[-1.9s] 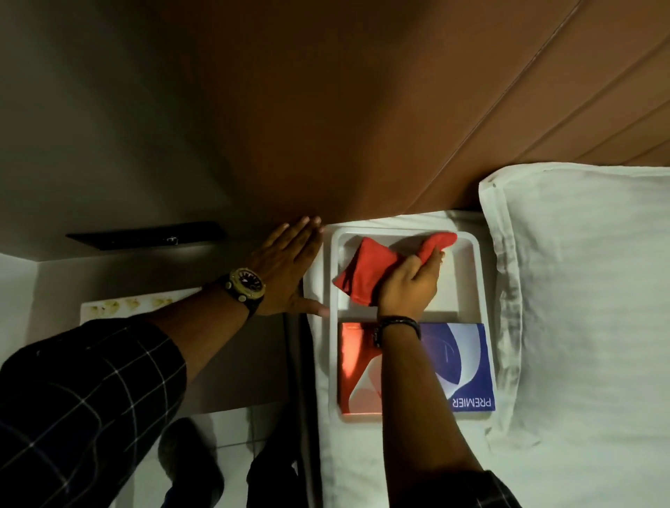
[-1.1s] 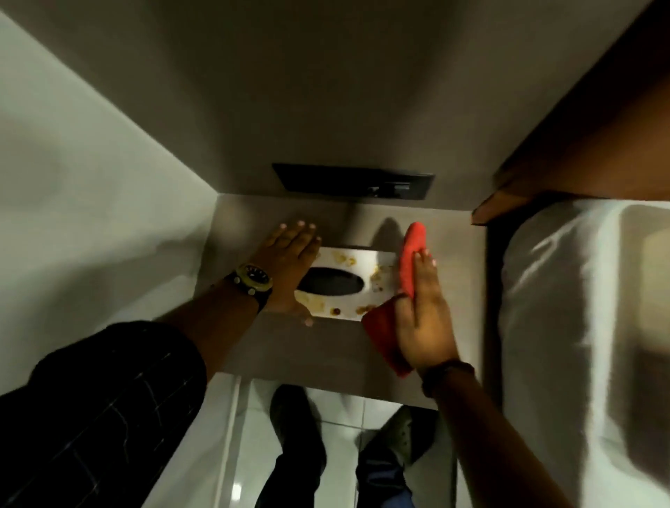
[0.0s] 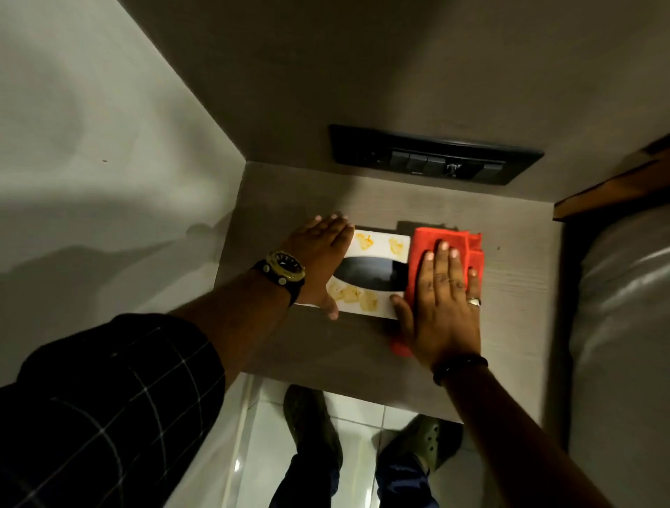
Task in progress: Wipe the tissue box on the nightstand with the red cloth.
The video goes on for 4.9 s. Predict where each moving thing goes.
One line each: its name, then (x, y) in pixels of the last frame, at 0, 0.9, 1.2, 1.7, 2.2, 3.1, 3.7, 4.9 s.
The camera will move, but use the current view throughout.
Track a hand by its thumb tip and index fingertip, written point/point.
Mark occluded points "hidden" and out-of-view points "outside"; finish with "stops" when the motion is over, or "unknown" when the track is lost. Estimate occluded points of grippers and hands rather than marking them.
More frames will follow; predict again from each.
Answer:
red cloth: (440, 283) (424, 273) (434, 273) (439, 284) (404, 272) (404, 267) (435, 274) (430, 273)
right hand: (397, 290)/(429, 253) (371, 251)/(415, 221) (386, 280)/(420, 240) (398, 296)/(424, 255) (346, 285)/(377, 249) (359, 306)/(371, 254) (418, 250)/(474, 244) (386, 280)/(415, 236)

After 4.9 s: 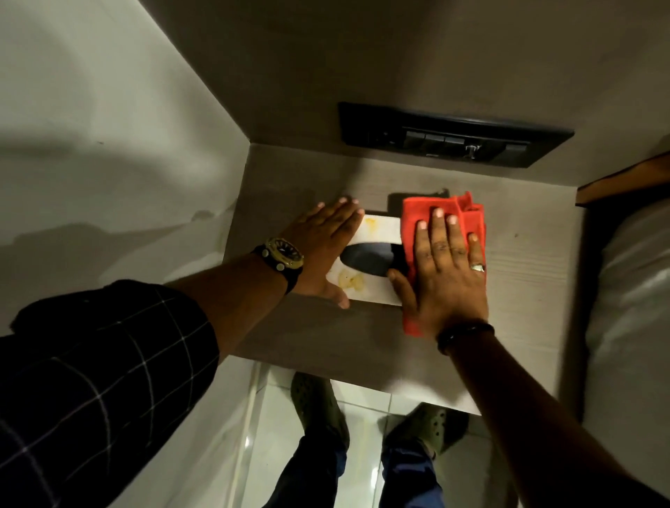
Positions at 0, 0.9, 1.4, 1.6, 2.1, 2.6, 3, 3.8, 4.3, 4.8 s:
red cloth: (442, 260) (428, 258) (414, 253) (443, 257) (434, 263) (412, 253) (410, 253) (395, 249) (331, 246) (328, 247)
left hand: (351, 300)/(359, 204) (351, 300)/(359, 203) (352, 298)/(359, 202) (350, 298)/(359, 201) (353, 297)/(359, 198) (356, 295)/(361, 200) (353, 296)/(359, 201) (414, 275)/(412, 228) (359, 254)/(334, 199) (347, 255)/(331, 200)
right hand: (396, 267)/(427, 221) (373, 274)/(407, 229) (354, 267)/(396, 230) (390, 274)/(425, 231) (378, 288)/(411, 244) (347, 267)/(391, 229) (350, 247)/(403, 209) (469, 225)/(500, 197) (450, 229)/(477, 194) (456, 225)/(486, 194)

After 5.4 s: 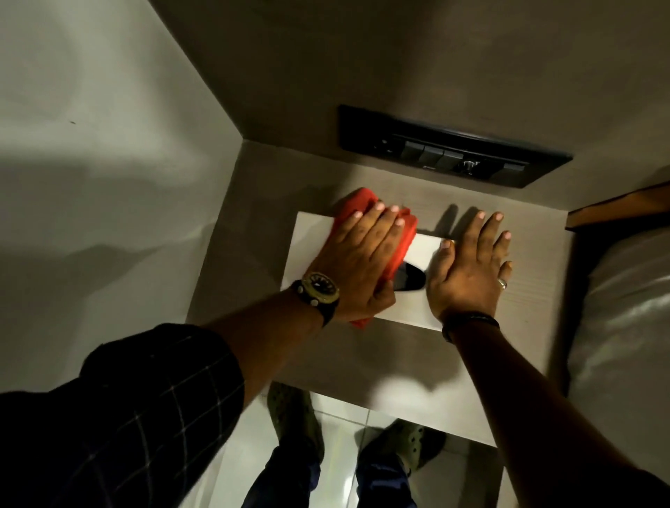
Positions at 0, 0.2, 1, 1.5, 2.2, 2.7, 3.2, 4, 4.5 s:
red cloth: (366, 251) (331, 249) (339, 252) (378, 270) (372, 268) (337, 254) (322, 253) (329, 254) (370, 258)
left hand: (390, 277)/(394, 221) (342, 276)/(343, 228) (337, 301)/(351, 252) (396, 332)/(394, 278) (386, 302)/(384, 253) (369, 263)/(349, 215) (337, 268)/(323, 219) (337, 273)/(328, 225) (402, 265)/(379, 212)

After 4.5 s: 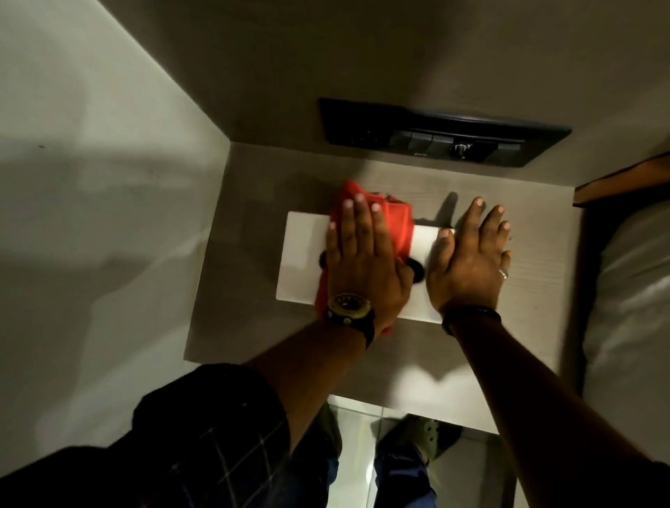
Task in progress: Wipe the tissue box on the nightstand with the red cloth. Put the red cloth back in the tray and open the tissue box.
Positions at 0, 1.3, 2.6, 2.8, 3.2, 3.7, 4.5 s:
red cloth: (366, 253) (364, 265) (447, 280) (442, 268) (441, 266) (444, 278) outside
left hand: (399, 258)/(372, 205) (318, 228)/(297, 187) (317, 230)/(300, 190) (318, 231)/(301, 191) (318, 232)/(301, 191) (331, 236)/(311, 187) outside
right hand: (449, 231)/(480, 202) (448, 231)/(481, 201) (438, 256)/(489, 231) (394, 254)/(430, 221) (402, 260)/(444, 228) (452, 264)/(480, 225) unknown

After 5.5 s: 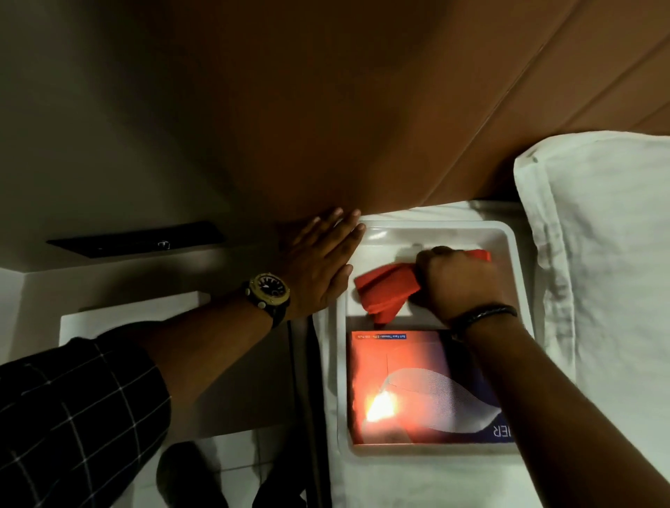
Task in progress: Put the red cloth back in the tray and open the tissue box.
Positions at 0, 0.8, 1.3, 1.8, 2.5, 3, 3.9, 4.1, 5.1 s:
white tissue box cover: (134, 319) (134, 319) (134, 319) (134, 319) (132, 333) (130, 336) (129, 334) (129, 326) (136, 400)
left hand: (348, 263)/(359, 224) (348, 263)/(357, 224) (276, 309)/(269, 255) (49, 347)/(51, 344) (73, 339)/(79, 342) (76, 337)/(71, 341) (73, 333)/(79, 333) (72, 326)/(81, 327) (79, 403)/(77, 408)
right hand: (414, 284)/(421, 263) (364, 265)/(443, 240) (326, 241)/(411, 230) (171, 315)/(200, 312) (181, 321)/(190, 335) (179, 320)/(193, 335) (180, 321)/(186, 335) (174, 313)/(192, 318) (191, 385)/(201, 396)

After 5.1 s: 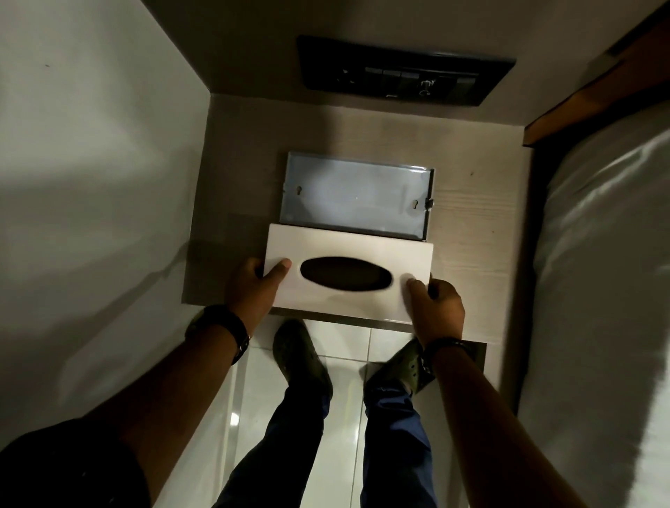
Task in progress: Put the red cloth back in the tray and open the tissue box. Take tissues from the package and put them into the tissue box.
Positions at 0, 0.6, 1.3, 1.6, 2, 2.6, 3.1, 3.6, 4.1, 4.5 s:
left hand: (288, 259)/(276, 263) (287, 264)/(262, 253) outside outside outside outside outside outside outside outside
right hand: (411, 274)/(412, 289) (431, 274)/(433, 275) outside outside outside unknown

